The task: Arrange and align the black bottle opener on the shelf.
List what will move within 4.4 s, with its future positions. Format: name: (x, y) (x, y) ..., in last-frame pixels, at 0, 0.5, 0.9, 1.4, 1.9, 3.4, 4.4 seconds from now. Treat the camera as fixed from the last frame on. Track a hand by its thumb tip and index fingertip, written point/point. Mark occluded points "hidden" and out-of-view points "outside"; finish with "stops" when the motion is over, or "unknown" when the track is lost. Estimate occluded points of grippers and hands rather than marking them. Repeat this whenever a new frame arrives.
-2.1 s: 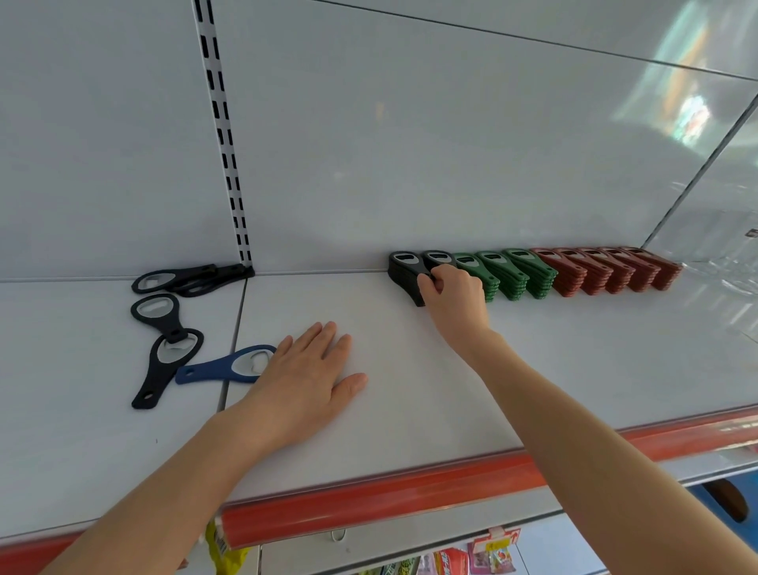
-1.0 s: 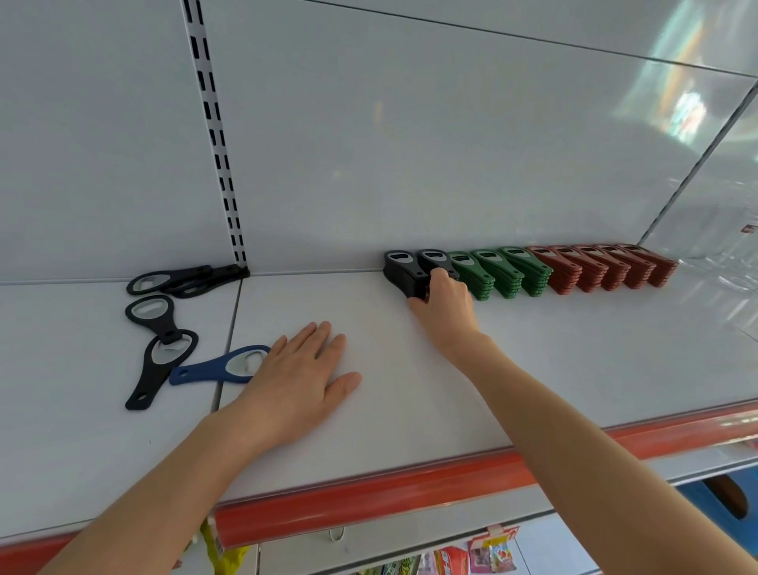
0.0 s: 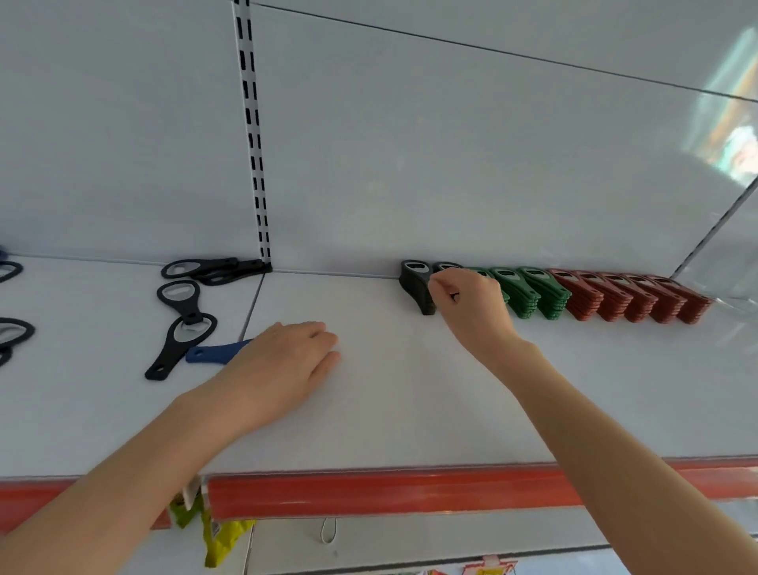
stack of black bottle openers: (180, 344) (180, 344) (177, 343) (12, 346) outside (60, 309) (40, 320)
left hand: (353, 347)/(336, 342) (102, 377)/(126, 372) outside/(25, 352) (10, 322)/(26, 310) outside/(15, 304) (43, 293)/(55, 265) (33, 278)/(38, 257)
right hand: (439, 282)/(444, 303) (231, 309)/(244, 326) (166, 341)/(185, 330) (13, 334)/(8, 341) (152, 302)/(166, 310) (234, 272)/(235, 266) (200, 275)/(210, 288)

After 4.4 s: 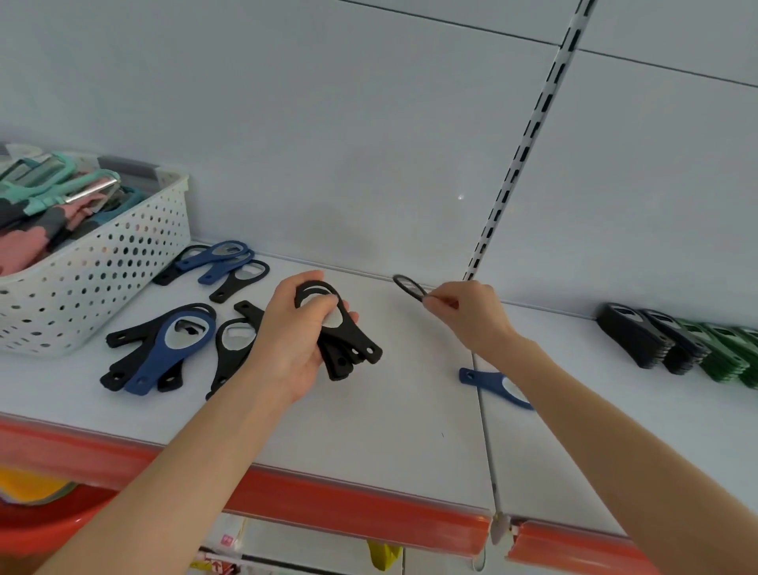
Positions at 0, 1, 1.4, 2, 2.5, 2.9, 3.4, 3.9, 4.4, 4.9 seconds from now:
stack of black bottle openers: (336, 331) (147, 371) (191, 379) (133, 381) (150, 382) (112, 379) (175, 365) (333, 359) (672, 451) (677, 443)
left hand: (336, 293)/(333, 272) (156, 333)/(152, 297) (218, 312)/(241, 309) (159, 344)/(154, 310) (167, 330)/(182, 309) (127, 330)/(111, 302) (198, 296)/(182, 290) (357, 317)/(331, 288) (645, 441)/(627, 392) (636, 429)/(612, 358)
right hand: (431, 298)/(433, 311) (307, 276)/(304, 293) (205, 292)/(207, 309) (288, 338)/(284, 324) (185, 313)/(175, 304) (238, 357)/(262, 331) (203, 365)/(222, 351) (340, 395)/(344, 364) (656, 463)/(639, 419) (654, 457)/(653, 394)

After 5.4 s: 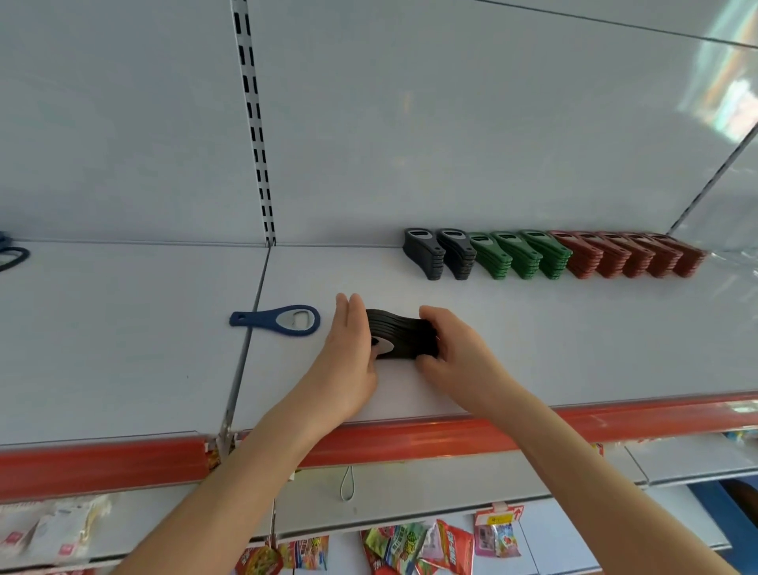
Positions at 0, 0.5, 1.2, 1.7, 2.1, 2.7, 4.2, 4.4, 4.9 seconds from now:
stack of black bottle openers: (400, 334) (387, 314) (383, 316) (401, 292) (396, 266) (388, 244) (380, 249) (380, 249) hidden
left hand: (368, 339)/(354, 281) (366, 302)/(363, 300) (354, 303)/(333, 326) (371, 335)/(368, 306) (372, 341)/(371, 304) (373, 341)/(372, 303) (301, 339)/(296, 343) (182, 365)/(182, 361) outside
right hand: (419, 352)/(416, 307) (415, 325)/(407, 302) (409, 331)/(398, 301) (419, 311)/(427, 306) (418, 289)/(427, 290) (405, 267)/(408, 267) (361, 272)/(363, 259) (277, 286)/(276, 266) outside

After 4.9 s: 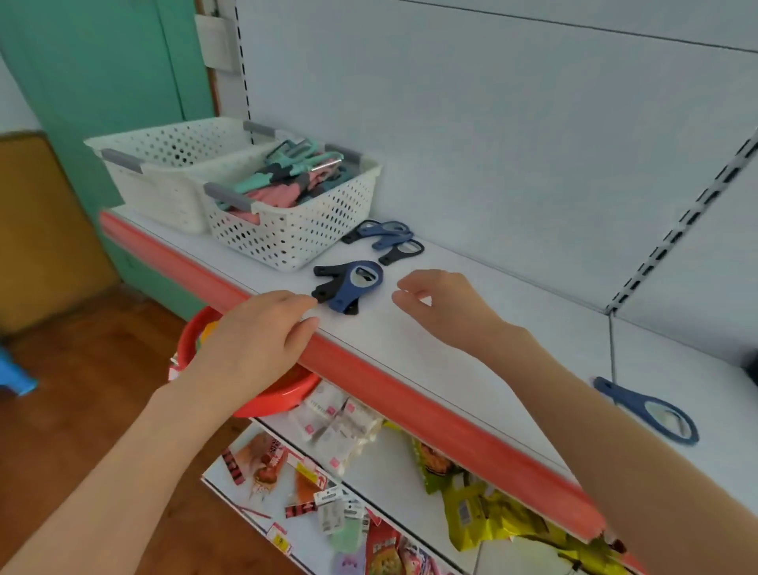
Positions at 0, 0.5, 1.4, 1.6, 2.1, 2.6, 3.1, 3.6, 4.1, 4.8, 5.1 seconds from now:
stack of black bottle openers: (336, 286) (336, 286) (327, 280) (293, 287) (307, 291) (300, 290) (344, 277) (343, 280) (332, 280) stops
blue bottle opener: (356, 283) (412, 310) stops
pair of blue bottle openers: (388, 234) (388, 234) (388, 234) (388, 234) (388, 234) (388, 234) (388, 234) (388, 234) (378, 235) (404, 259) (404, 259)
left hand: (314, 318)/(314, 298) (298, 284)/(307, 267) (342, 259)/(355, 246) (309, 264)/(314, 240) (316, 243)/(342, 255) (319, 274)/(318, 230) (359, 258)/(355, 229) (355, 245)/(354, 233) (342, 258)/(340, 235) stops
right hand: (395, 286)/(394, 280) (387, 309)/(400, 284) (343, 228)/(334, 229) (340, 271)/(343, 254) (326, 287)/(315, 258) (348, 282)/(355, 266) (386, 217)/(391, 224) (393, 259)/(417, 255) (376, 237)/(383, 235) (358, 226)/(373, 232) (356, 232)/(378, 225)

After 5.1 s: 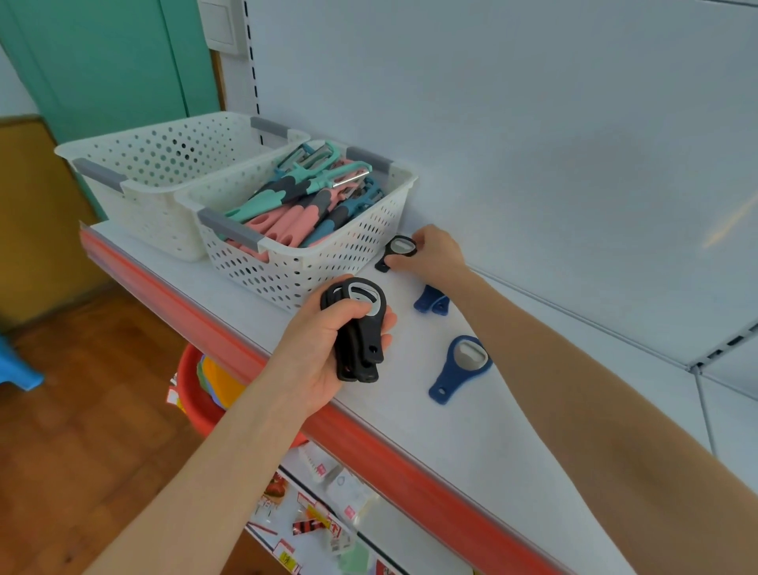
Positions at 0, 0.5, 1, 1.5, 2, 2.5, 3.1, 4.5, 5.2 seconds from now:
stack of black bottle openers: (358, 328) (358, 327) (363, 328) (460, 358) outside outside outside outside outside
black bottle opener: (396, 251) (401, 272) (443, 281) (516, 331) hidden hidden hidden hidden hidden
left hand: (372, 302)/(366, 274) (373, 301)/(366, 276) (370, 281)/(369, 277) (490, 305)/(497, 297) outside/(755, 386) outside outside outside outside
right hand: (383, 256)/(408, 246) (392, 274)/(416, 267) (442, 258)/(448, 242) (517, 272)/(535, 269) outside outside outside outside outside

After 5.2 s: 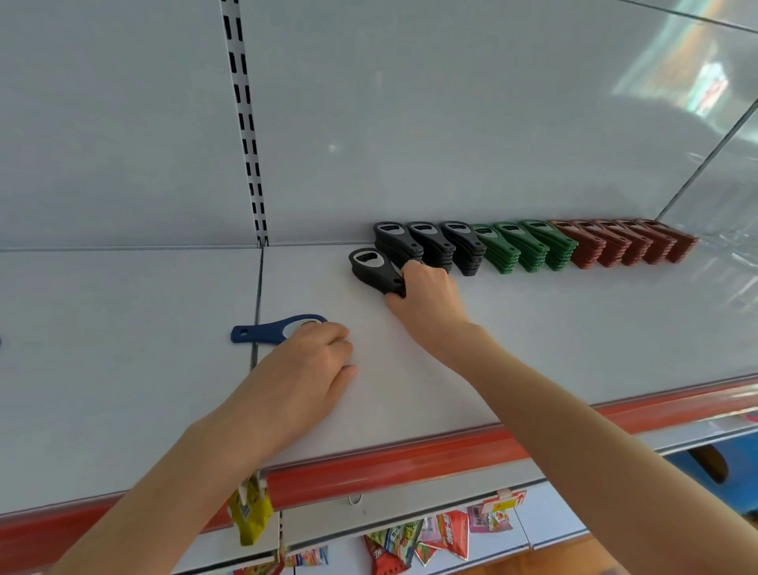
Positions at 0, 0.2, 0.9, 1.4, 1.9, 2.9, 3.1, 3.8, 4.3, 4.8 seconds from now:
stack of black bottle openers: (377, 270) (378, 273) (359, 246) (361, 250) (357, 245) (357, 246) (356, 244) (358, 246) stops
left hand: (362, 353)/(363, 335) (360, 354)/(362, 334) (348, 366)/(343, 362) (354, 357)/(354, 350) (353, 379)/(347, 393) (350, 374)/(345, 371) (359, 351)/(365, 332) (359, 349)/(366, 328) stops
right hand: (397, 290)/(412, 294) (393, 300)/(400, 286) (380, 269)/(384, 267) (413, 241)/(423, 261) (367, 236)/(378, 253) (381, 265)/(375, 255) (372, 265)/(373, 253) (372, 257)/(382, 260) (452, 257)/(462, 247) (441, 263)/(453, 265)

